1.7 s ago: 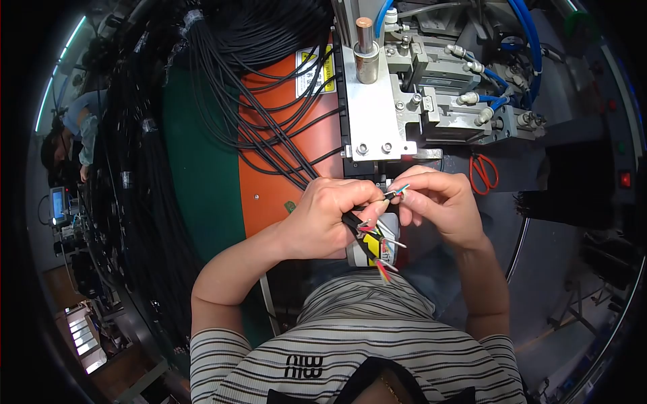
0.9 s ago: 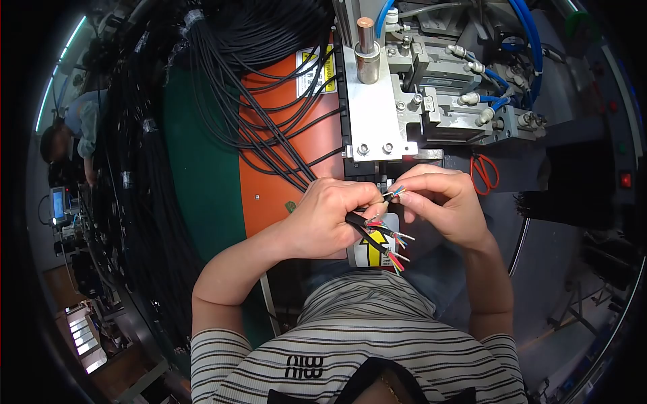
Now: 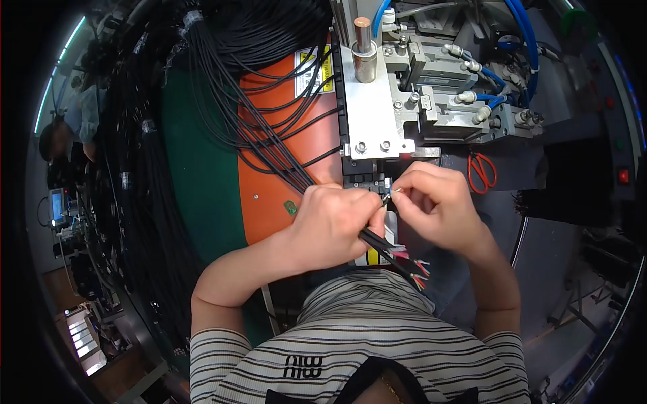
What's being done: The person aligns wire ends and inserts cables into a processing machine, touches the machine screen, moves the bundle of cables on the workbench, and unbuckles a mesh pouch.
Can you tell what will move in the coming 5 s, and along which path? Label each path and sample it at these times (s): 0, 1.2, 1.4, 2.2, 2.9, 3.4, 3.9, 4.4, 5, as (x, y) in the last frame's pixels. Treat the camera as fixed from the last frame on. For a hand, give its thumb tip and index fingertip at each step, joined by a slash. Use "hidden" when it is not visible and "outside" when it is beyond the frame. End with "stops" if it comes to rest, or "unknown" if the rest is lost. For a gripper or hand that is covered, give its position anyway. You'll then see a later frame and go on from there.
black cable with colored wire ends: hidden hidden hidden (267, 178) (281, 167) (294, 169) stops
left hand: (363, 217)/(371, 208) (370, 212)/(389, 182) (369, 213)/(388, 183) (329, 197)/(334, 175) (358, 205)/(370, 211) (374, 217)/(368, 214) (377, 209)/(368, 214) (361, 217)/(379, 194) (359, 216)/(379, 183)
right hand: (396, 198)/(399, 195) (398, 185)/(400, 176) (400, 183)/(401, 175) (405, 198)/(405, 188) (409, 200)/(385, 192) (388, 196)/(390, 178) (402, 194)/(383, 188) (397, 192)/(407, 193) (399, 191)/(400, 189)

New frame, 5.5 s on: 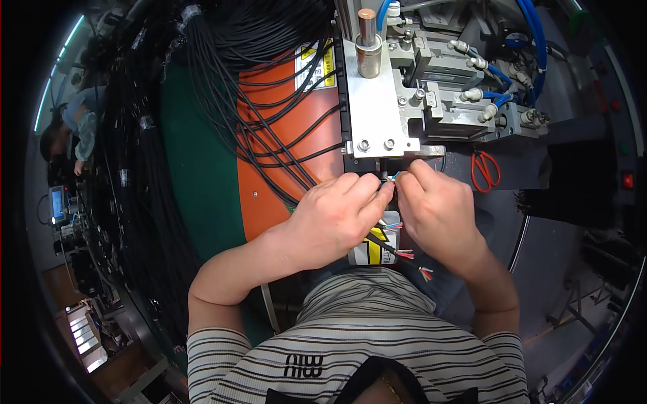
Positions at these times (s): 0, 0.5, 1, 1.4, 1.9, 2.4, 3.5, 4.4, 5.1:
black cable with colored wire ends: hidden hidden (286, 167) (302, 171) (308, 170) (294, 162) (294, 167) (296, 169) (298, 172)
left hand: (364, 216)/(391, 184) (356, 208)/(371, 181) (359, 209)/(366, 192) (386, 217)/(387, 201) (379, 204)/(378, 198) (373, 199)/(373, 194) (374, 204)/(374, 197) (374, 203)/(372, 203) (378, 205)/(373, 204)
right hand: (403, 184)/(403, 180) (400, 183)/(403, 177) (385, 206)/(382, 195) (395, 197)/(390, 181) (415, 197)/(410, 178) unknown

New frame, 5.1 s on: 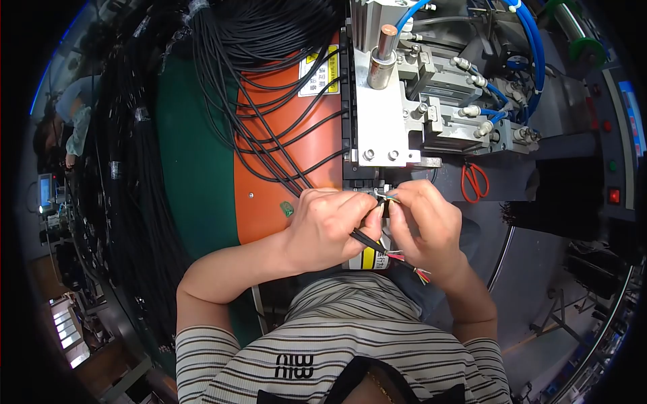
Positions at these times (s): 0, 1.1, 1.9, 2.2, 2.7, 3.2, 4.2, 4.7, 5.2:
black cable with colored wire ends: (298, 176) (301, 177) (276, 161) (275, 167) hidden hidden hidden hidden hidden
black cable with colored wire ends: hidden hidden hidden hidden hidden (264, 189) (279, 198) stops
left hand: (375, 212)/(370, 210) (366, 217)/(389, 192) (330, 207)/(349, 192) (327, 207)/(345, 192) (333, 202)/(341, 190) (334, 231)/(347, 217) (371, 221)/(378, 206) (376, 220)/(375, 212) (375, 226)/(377, 215)
right hand: (391, 206)/(395, 197) (398, 197)/(400, 192) (527, 186)/(528, 176) unknown

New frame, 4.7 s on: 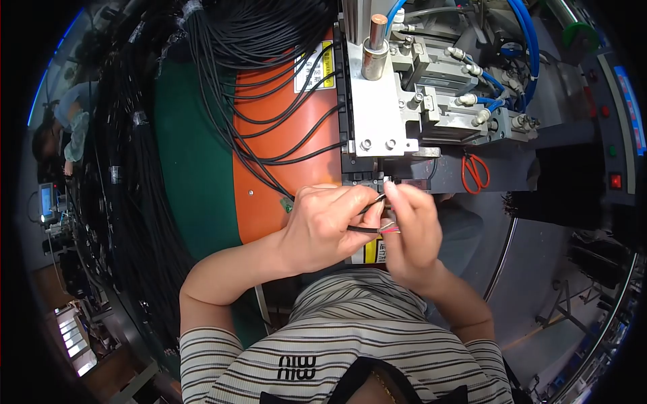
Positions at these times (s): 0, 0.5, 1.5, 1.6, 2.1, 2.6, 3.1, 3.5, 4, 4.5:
black cable with colored wire ends: (277, 186) (279, 186) (273, 185) (274, 186) (272, 184) (292, 173) stops
left hand: (377, 212)/(375, 203) (376, 218)/(377, 207) (357, 212)/(387, 183) (361, 212)/(389, 182) (354, 209)/(376, 182) (343, 207)/(353, 189) (362, 221)/(378, 197) (379, 211)/(376, 205) (380, 202)/(376, 198) (378, 211)/(380, 206)
right hand: (387, 210)/(387, 183) (399, 199)/(390, 195) (398, 187)/(402, 185) (397, 191)/(401, 189) (396, 187)/(397, 179) (375, 214)/(374, 196) (393, 201)/(388, 197) (389, 207)/(382, 191) (400, 198)/(387, 184) (396, 197)/(400, 195)

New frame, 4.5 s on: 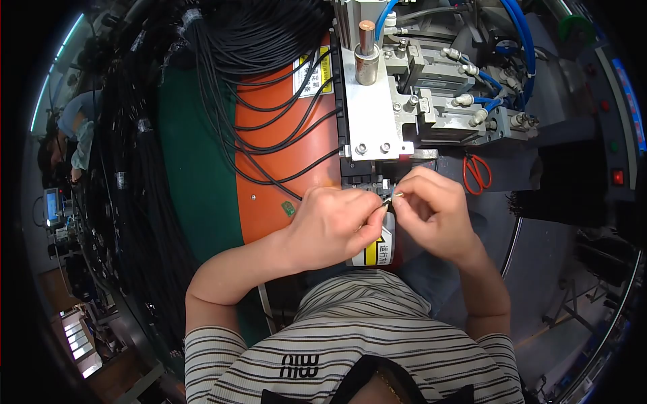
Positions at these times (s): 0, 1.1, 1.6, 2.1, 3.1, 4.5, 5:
bundle of black cables: (267, 35) (267, 35) (267, 35) (267, 35) (295, 33) (230, 2) hidden
black cable with colored wire ends: (287, 191) (278, 194) (280, 196) (232, 164) hidden hidden hidden
left hand: (376, 213)/(378, 209) (358, 207)/(378, 184) (364, 213)/(383, 186) (304, 171)/(321, 149) outside outside unknown
right hand: (393, 200)/(397, 197) (392, 188)/(397, 186) (398, 183)/(400, 182) (392, 195)/(395, 186) (327, 231)/(325, 220) (325, 226)/(323, 215) unknown

